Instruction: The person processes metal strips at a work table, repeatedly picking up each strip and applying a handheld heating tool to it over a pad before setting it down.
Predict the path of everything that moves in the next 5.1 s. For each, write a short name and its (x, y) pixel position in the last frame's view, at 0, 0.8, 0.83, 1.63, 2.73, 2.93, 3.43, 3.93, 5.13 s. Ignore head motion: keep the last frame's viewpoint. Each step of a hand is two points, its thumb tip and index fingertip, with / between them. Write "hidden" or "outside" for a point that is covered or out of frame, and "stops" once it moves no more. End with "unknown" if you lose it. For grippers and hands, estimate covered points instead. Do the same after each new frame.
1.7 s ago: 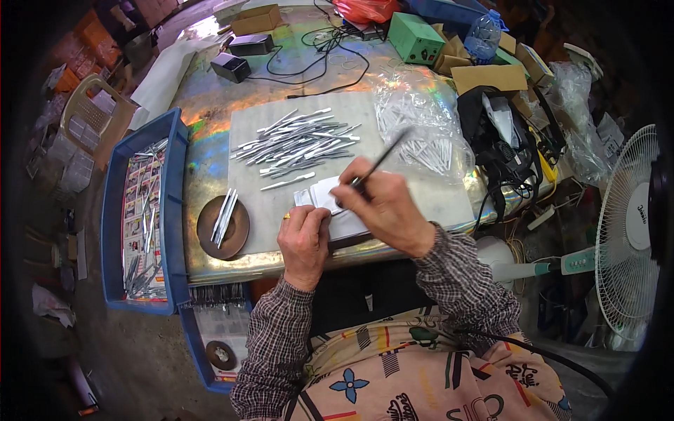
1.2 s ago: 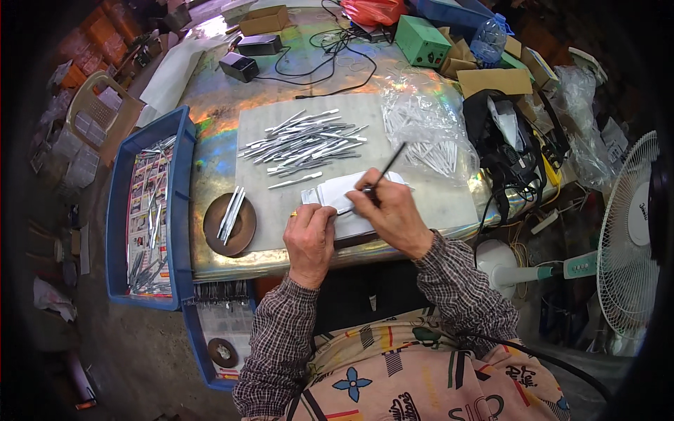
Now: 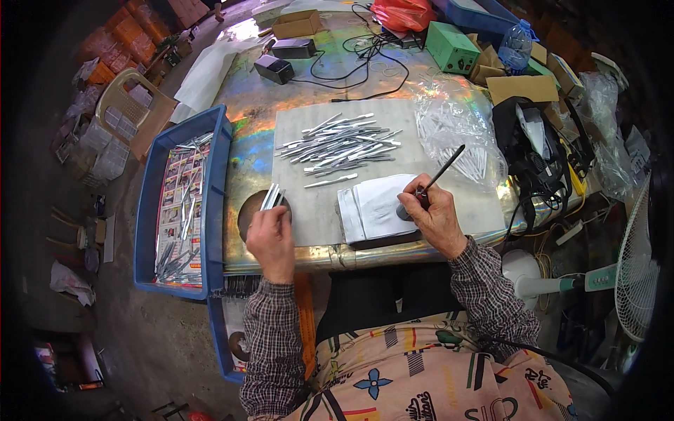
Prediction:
screwdriver-like tool with red and grey handle: (433, 181) (452, 178) (458, 172) (440, 155) (431, 175) (417, 182) (386, 201) (363, 206) (358, 209)
thin silver metal strip: (331, 181) (345, 178) (345, 179) (338, 166) (393, 203) (391, 202) (385, 210) (380, 213) (376, 216)
left hand: (284, 215)/(282, 210) (338, 182)/(336, 177) (337, 182)/(335, 178) (317, 176)/(323, 161) (361, 214)/(361, 206) (358, 214)/(361, 205) (360, 221)/(362, 213) stops
right hand: (400, 196)/(410, 197) (417, 193)/(428, 192) (425, 187)/(436, 188) (454, 169)/(457, 168) (444, 192)/(448, 188) (428, 201)/(432, 195) (413, 210)/(412, 207) (394, 209)/(394, 207) (388, 214)/(388, 212)

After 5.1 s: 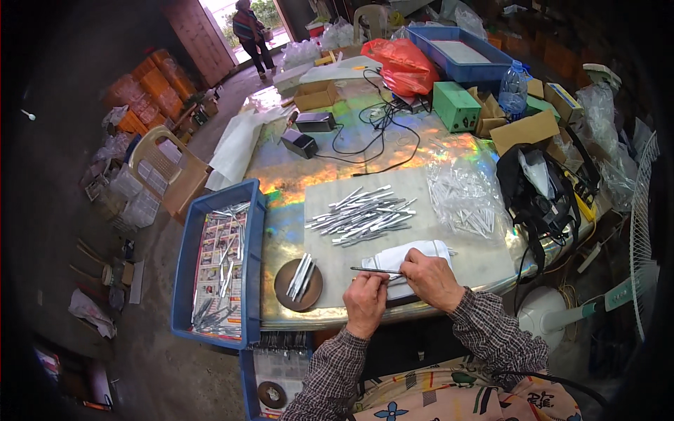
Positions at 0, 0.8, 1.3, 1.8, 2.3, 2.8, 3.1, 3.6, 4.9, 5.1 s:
screwdriver-like tool with red and grey handle: (381, 272) (438, 240) (423, 242) (418, 235) (473, 234) (482, 234) (439, 229) (434, 243) (402, 264) (424, 242)
thin silver metal strip: (395, 278) (400, 269) (400, 270) (401, 270) (406, 270) (406, 270) (406, 271) (405, 272) (395, 275) (394, 276)
right hand: (407, 274)/(407, 273) (420, 262)/(428, 252) (405, 262)/(416, 253) (404, 253)/(415, 243) (426, 241)/(437, 234) (432, 239)/(441, 234) (420, 245)/(429, 242) (415, 254)/(424, 243) (386, 279)/(398, 270) (397, 266)/(406, 259)

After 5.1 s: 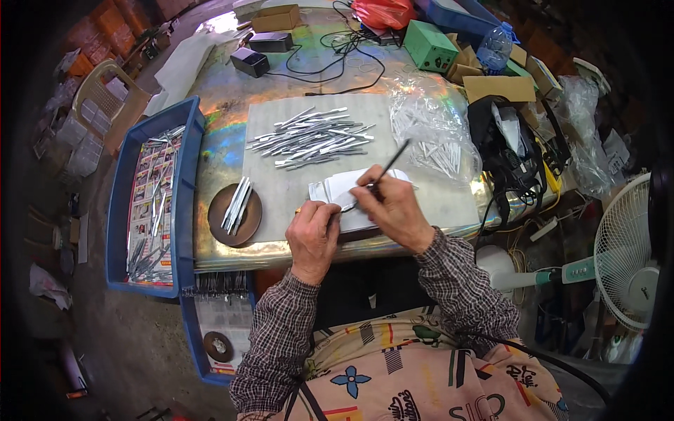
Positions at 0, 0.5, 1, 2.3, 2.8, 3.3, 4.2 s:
screwdriver-like tool with red and grey handle: (385, 171) (405, 182) (402, 180) (396, 188) (395, 191) (445, 168) (414, 146)
thin silver metal strip: (347, 208) (313, 205) (242, 210) hidden hidden hidden hidden
thin silver metal strip: hidden hidden hidden hidden (294, 172) (307, 181) (364, 198)
left hand: (336, 216)/(335, 211) (290, 223)/(288, 216) (231, 236)/(229, 232) (280, 166)/(279, 165) (283, 174)/(285, 172) (283, 199)/(285, 193) (335, 211)/(336, 205)
right hand: (352, 195)/(363, 188) (371, 196)/(381, 194) (369, 195)/(379, 190) (368, 200)/(378, 193) (367, 202)/(376, 196) (413, 175)/(423, 173) (435, 159)/(434, 159)

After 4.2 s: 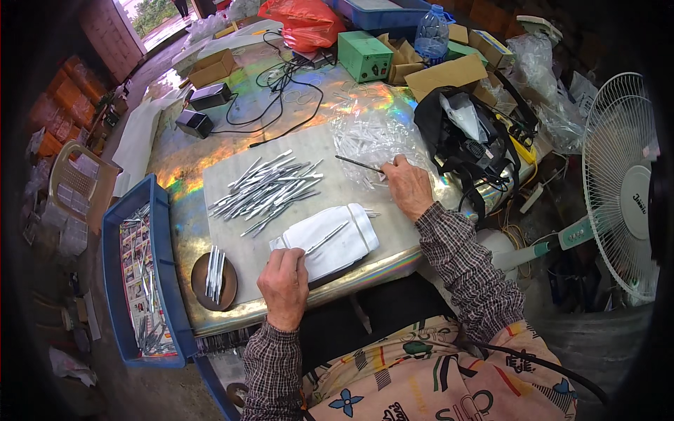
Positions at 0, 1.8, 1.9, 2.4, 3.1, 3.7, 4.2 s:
screwdriver-like tool with red and grey handle: (368, 167) (301, 258) (301, 257) (300, 257) (298, 255) (387, 204) (397, 195)
thin silver metal strip: (325, 239) (312, 255) (312, 255) (313, 254) (314, 254) (323, 247) (326, 244)
right hand: (392, 175)/(391, 174) (335, 247)/(333, 245) (334, 247)/(334, 246) (332, 246)/(333, 245) (333, 246)/(331, 243) (323, 228)/(337, 207) (330, 215)/(343, 211)

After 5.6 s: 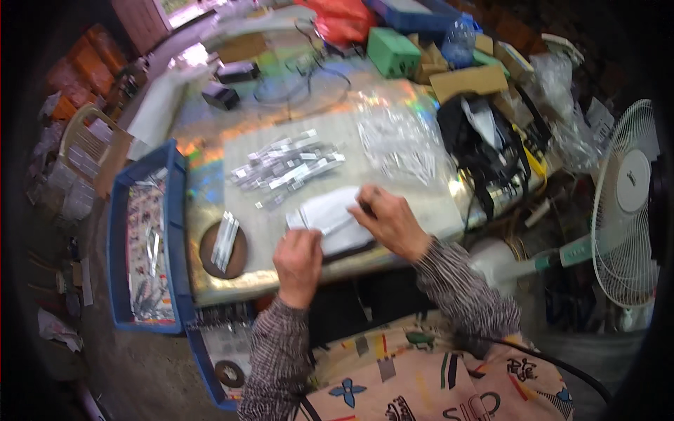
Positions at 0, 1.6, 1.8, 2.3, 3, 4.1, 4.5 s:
screwdriver-like tool with red and grey handle: (368, 203) (419, 183) (372, 202) (364, 200) (401, 208) (379, 198) (383, 196)
thin silver metal strip: (337, 227) (345, 227) (342, 233) (333, 236) (337, 233) (247, 236) (236, 243)
left hand: (316, 241)/(317, 236) (318, 244)/(319, 238) (319, 242)/(320, 236) (321, 243)/(321, 236) (322, 244)/(320, 240) (233, 261)/(230, 257) (226, 267)/(223, 265)
right hand: (351, 212)/(362, 202) (366, 193)/(377, 181) (354, 209)/(367, 199) (331, 226)/(342, 213) (333, 215)/(334, 201) (355, 216)/(366, 210) (354, 215)/(366, 210)

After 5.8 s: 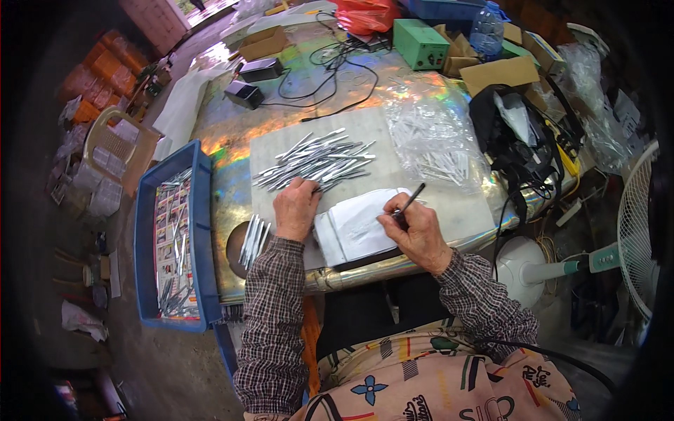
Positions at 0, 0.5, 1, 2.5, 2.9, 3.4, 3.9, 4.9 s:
screwdriver-like tool with red and grey handle: (406, 204) (445, 159) (416, 160) (367, 228) (351, 231) (342, 236) stops
thin silver metal strip: hidden (323, 187) (314, 193) (369, 227) (358, 235) stops
left hand: (320, 194)/(316, 189) (317, 195)/(313, 190) (302, 199)/(300, 192) (345, 243)/(346, 235) stops
right hand: (378, 220)/(390, 210) (440, 176)/(447, 173) (440, 171)/(440, 170) (392, 238)/(392, 232) (385, 231)/(378, 226) (376, 232)/(372, 229) stops

